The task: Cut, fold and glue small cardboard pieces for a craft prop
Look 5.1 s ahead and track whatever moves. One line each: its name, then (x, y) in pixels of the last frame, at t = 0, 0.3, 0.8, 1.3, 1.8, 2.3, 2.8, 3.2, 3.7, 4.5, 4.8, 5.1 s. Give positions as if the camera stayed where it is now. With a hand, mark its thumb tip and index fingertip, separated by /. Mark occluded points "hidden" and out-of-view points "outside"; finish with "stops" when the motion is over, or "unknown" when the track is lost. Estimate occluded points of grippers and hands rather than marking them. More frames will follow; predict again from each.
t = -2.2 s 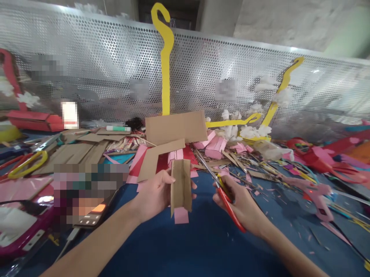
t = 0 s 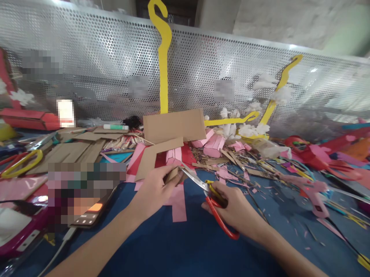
small folded cardboard piece: (173, 175) (173, 176) (173, 178) (173, 180) (173, 179) (175, 186) (176, 188) (179, 194) (181, 194) (184, 197) stops
left hand: (182, 173)/(178, 185) (182, 173)/(177, 186) (182, 171)/(176, 185) (182, 172)/(174, 186) (182, 170)/(176, 178) (184, 181)/(188, 185) (185, 183)/(189, 186) (189, 186)/(191, 194) (188, 188)/(193, 195) (194, 191)/(198, 196) (193, 191)/(196, 195) (192, 189)/(190, 201)
right hand: (203, 204)/(218, 203) (203, 204)/(218, 204) (203, 205)/(219, 204) (204, 207)/(218, 206) (205, 206)/(218, 201) (206, 218)/(214, 202) (204, 213)/(218, 206) (202, 212)/(216, 205) (205, 210)/(217, 201) (200, 212)/(222, 207) (200, 213)/(222, 208) (202, 205)/(226, 205)

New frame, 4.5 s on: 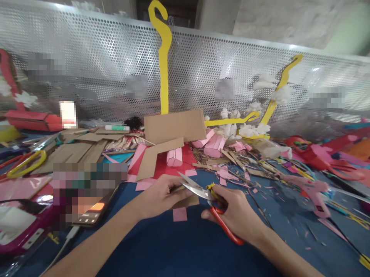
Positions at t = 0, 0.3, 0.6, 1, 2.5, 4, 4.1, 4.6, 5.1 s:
small folded cardboard piece: (184, 197) (184, 197) (183, 196) (176, 190) (183, 189) (181, 185) (182, 186) stops
red and yellow handled scissors: (211, 199) (212, 199) (215, 195) (223, 187) (212, 193) (211, 191) (211, 192) stops
left hand: (194, 191)/(198, 196) (193, 191)/(196, 194) (192, 189)/(190, 200) (186, 172)/(188, 178) (187, 183)/(191, 194) (187, 178)/(190, 186) (187, 179)/(188, 189) (187, 182)/(189, 192) (190, 181)/(188, 193)
right hand: (200, 211)/(222, 206) (200, 212)/(222, 207) (202, 204)/(226, 204) (213, 191)/(218, 188) (205, 204)/(214, 195) (206, 204)/(213, 191) (205, 204)/(212, 192) (203, 202)/(216, 197) (204, 199)/(219, 201)

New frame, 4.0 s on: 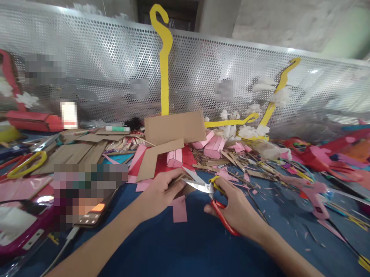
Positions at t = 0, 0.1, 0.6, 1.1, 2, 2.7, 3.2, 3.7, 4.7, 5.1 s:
small folded cardboard piece: (182, 186) (182, 187) (183, 188) (184, 189) hidden (185, 195) (183, 196) (178, 194) (172, 193) (170, 190)
left hand: (188, 179)/(191, 187) (188, 180)/(189, 190) (188, 183)/(190, 192) (190, 182)/(188, 194) unknown
right hand: (206, 205)/(213, 192) (205, 205)/(212, 193) (204, 203)/(216, 198) (204, 200)/(219, 202) (209, 192)/(219, 193) (210, 193)/(219, 191) (209, 194)/(217, 191) (207, 194)/(215, 190) stops

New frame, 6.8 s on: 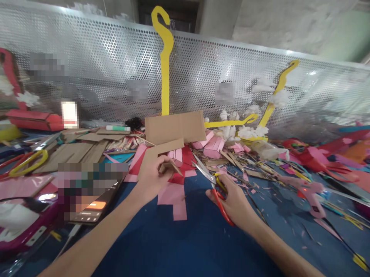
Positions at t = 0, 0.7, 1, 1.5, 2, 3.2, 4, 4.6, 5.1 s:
small folded cardboard piece: (173, 167) (165, 155) (168, 155) (172, 158) (172, 159) (173, 157) (179, 159) (179, 159) (176, 161)
red and yellow handled scissors: (214, 186) (213, 186) (202, 193) (202, 193) (201, 193) (210, 185) (207, 192) stops
left hand: (172, 171)/(171, 164) (168, 153)/(164, 153) (171, 154)/(169, 154) (175, 157)/(174, 154) (177, 159)/(173, 154) (171, 159)/(171, 160) (172, 163)/(175, 164) (174, 162)/(180, 164) (171, 163)/(175, 163)
right hand: (206, 189)/(217, 190) (211, 192)/(202, 192) (204, 202)/(191, 198) (206, 201)/(192, 199) (203, 203)/(192, 202) (211, 216)/(198, 190) (209, 215)/(195, 199) (205, 211)/(197, 200) (204, 213)/(197, 204)

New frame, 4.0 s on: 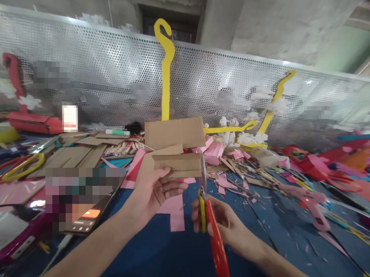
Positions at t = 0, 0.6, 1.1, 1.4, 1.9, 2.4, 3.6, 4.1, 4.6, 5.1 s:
small folded cardboard piece: (177, 166) (178, 166) (174, 168) (170, 176) (172, 180) (173, 179) (172, 179) (175, 178) (173, 184) (176, 185)
left hand: (171, 170)/(174, 171) (172, 169)/(178, 171) (169, 170)/(173, 170) (172, 175)/(173, 182) (177, 179)/(178, 182) (179, 178)/(174, 190) (179, 177)/(174, 188) (179, 172)/(179, 181) (180, 179)/(175, 189) (179, 179)/(180, 183)
right hand: (208, 228)/(194, 208) (204, 222)/(195, 210) (203, 225)/(196, 214) (201, 236)/(194, 218) (222, 258)/(194, 206) (210, 219)/(195, 210) (200, 222)/(200, 220) (202, 222)/(201, 215) (211, 232)/(202, 216) (204, 221)/(207, 218)

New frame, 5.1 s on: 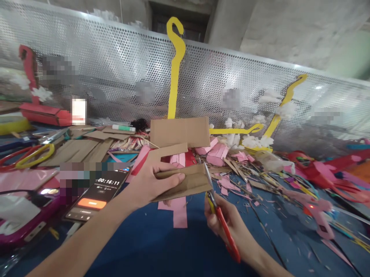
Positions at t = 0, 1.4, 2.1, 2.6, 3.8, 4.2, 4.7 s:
small folded cardboard piece: (182, 182) (188, 191) (180, 176) (179, 177) (178, 177) (180, 173) (182, 172)
red and yellow handled scissors: (214, 203) (223, 202) (215, 202) (212, 206) (211, 201) (218, 195) (219, 195)
left hand: (186, 177)/(186, 181) (195, 187)/(190, 201) (181, 171)/(184, 170) (181, 172)/(182, 169) (182, 171)/(182, 171) (180, 169)/(182, 167) (184, 172)/(185, 165)
right hand: (209, 219)/(210, 217) (206, 206)/(215, 211) (211, 210)/(205, 213) (213, 219)/(200, 215) (209, 214)/(202, 219) (219, 210)/(205, 200) (216, 202)/(207, 203)

